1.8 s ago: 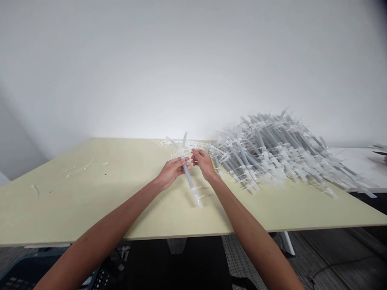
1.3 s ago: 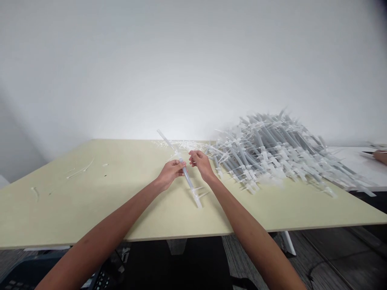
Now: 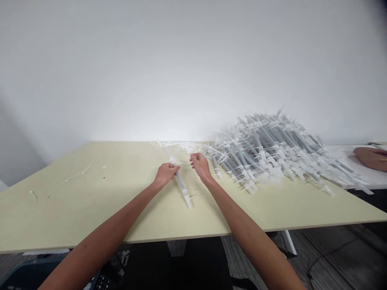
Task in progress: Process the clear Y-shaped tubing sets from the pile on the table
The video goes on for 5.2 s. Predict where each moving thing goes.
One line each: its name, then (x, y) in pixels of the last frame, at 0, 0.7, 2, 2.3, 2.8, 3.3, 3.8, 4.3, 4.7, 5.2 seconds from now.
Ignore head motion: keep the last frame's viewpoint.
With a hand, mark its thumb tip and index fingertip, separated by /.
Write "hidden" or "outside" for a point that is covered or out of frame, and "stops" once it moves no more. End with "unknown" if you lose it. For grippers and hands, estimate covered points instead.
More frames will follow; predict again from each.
clear Y-shaped tubing set: (178, 176) (173, 175) (188, 149) (191, 152) (189, 162) (189, 167) (190, 167) (185, 163) (191, 160) (191, 160)
left hand: (181, 166)/(177, 171) (173, 166)/(172, 166) (186, 137)/(194, 133) (191, 145)/(197, 148) (180, 150)/(180, 156) (180, 155)/(179, 163) (180, 156)/(179, 165) (169, 148)/(176, 157) (177, 158)/(174, 166) (179, 157)/(179, 162)
right hand: (192, 156)/(191, 156) (191, 159)/(190, 159) (193, 134)/(185, 134) (194, 137)/(191, 141) (189, 147)/(189, 151) (186, 152)/(187, 156) (184, 153)/(185, 154) (183, 158)/(180, 159) (190, 151)/(186, 152) (190, 152)/(186, 152)

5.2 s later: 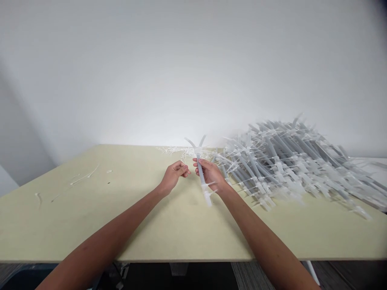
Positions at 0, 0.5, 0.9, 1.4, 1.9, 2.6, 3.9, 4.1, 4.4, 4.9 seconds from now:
clear Y-shaped tubing set: (200, 169) (201, 169) (207, 163) (210, 157) (212, 159) (212, 160) (210, 158) (209, 160) (204, 166) (206, 173)
left hand: (188, 166)/(187, 171) (189, 166)/(191, 169) (211, 192)/(209, 168) (196, 167)/(198, 171) (200, 179)/(202, 186) (201, 178)/(205, 187) (203, 183)/(206, 182) (202, 181)/(208, 183) (198, 174)/(207, 180) (206, 189)/(211, 189)
right hand: (200, 160)/(195, 160) (200, 161)/(196, 160) (208, 154)/(207, 157) (215, 152)/(218, 151) (214, 152)/(213, 154) (216, 152)/(215, 155) (211, 157)/(211, 150) (210, 157)/(211, 151) (204, 162)/(203, 158) (206, 158)/(202, 156)

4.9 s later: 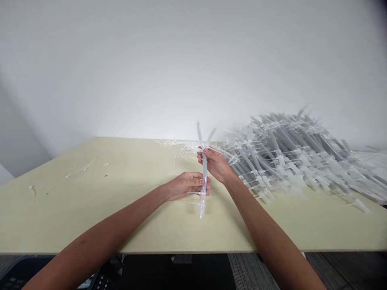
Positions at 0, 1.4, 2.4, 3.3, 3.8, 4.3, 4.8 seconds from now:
clear Y-shaped tubing set: (205, 165) (198, 171) (198, 170) (195, 171) (194, 173) (186, 176) (189, 173)
left hand: (205, 181)/(210, 182) (188, 162)/(188, 164) (186, 160)/(184, 162) (186, 161)/(188, 164) (184, 160)/(187, 165) (178, 157)/(182, 160) (179, 155)/(183, 157)
right hand: (205, 150)/(202, 148) (197, 158)/(196, 158) (196, 158)/(193, 158) (195, 162)/(189, 161) (194, 163)/(188, 161) (188, 165)/(187, 173) (187, 169)/(186, 169)

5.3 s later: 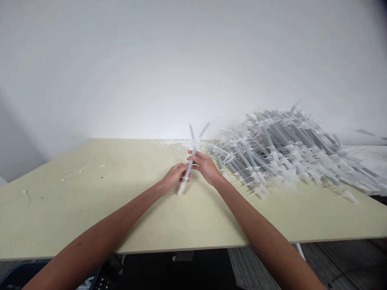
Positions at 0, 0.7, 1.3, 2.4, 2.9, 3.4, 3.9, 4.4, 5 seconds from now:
clear Y-shaped tubing set: (192, 160) (196, 150) (197, 145) (208, 145) (207, 146) (203, 148) stops
left hand: (189, 165)/(190, 170) (188, 168)/(189, 169) (186, 165)/(186, 163) (182, 161)/(183, 159) (185, 162)/(185, 164) (184, 162)/(184, 164) (183, 164)/(183, 164) (175, 159)/(176, 163) unknown
right hand: (193, 156)/(189, 153) (194, 154)/(192, 145) (190, 163)/(192, 146) (199, 154)/(206, 141) (199, 153)/(204, 142) (197, 153)/(199, 145) (197, 153)/(196, 145) stops

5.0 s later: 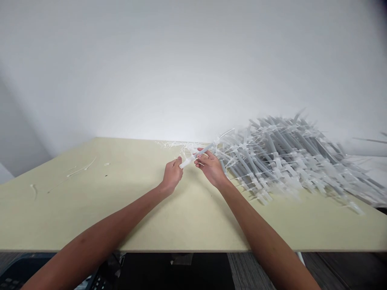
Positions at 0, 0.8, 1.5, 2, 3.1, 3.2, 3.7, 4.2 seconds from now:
clear Y-shaped tubing set: (204, 151) (204, 150) (206, 148) (209, 142) (210, 142) (210, 141) (211, 130) (215, 137)
right hand: (200, 156)/(200, 150) (199, 156)/(200, 150) (200, 156)/(202, 150) (199, 157)/(201, 148) (200, 156)/(201, 147) (202, 153)/(202, 145) (217, 132)/(199, 134) (222, 141)/(198, 145)

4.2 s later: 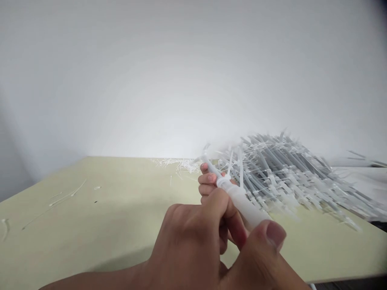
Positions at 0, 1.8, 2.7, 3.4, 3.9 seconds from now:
clear Y-shaped tubing set: (212, 168) (208, 178) (207, 195) (237, 159) (237, 150)
left hand: (270, 221)/(246, 248) (222, 244)/(218, 273) (192, 172)/(192, 190) (173, 181)/(176, 184) (155, 195)/(158, 200)
right hand: (219, 169)/(196, 171) (213, 187)/(202, 181) (204, 182)/(199, 183) (230, 160)/(233, 156) (228, 149)/(228, 151)

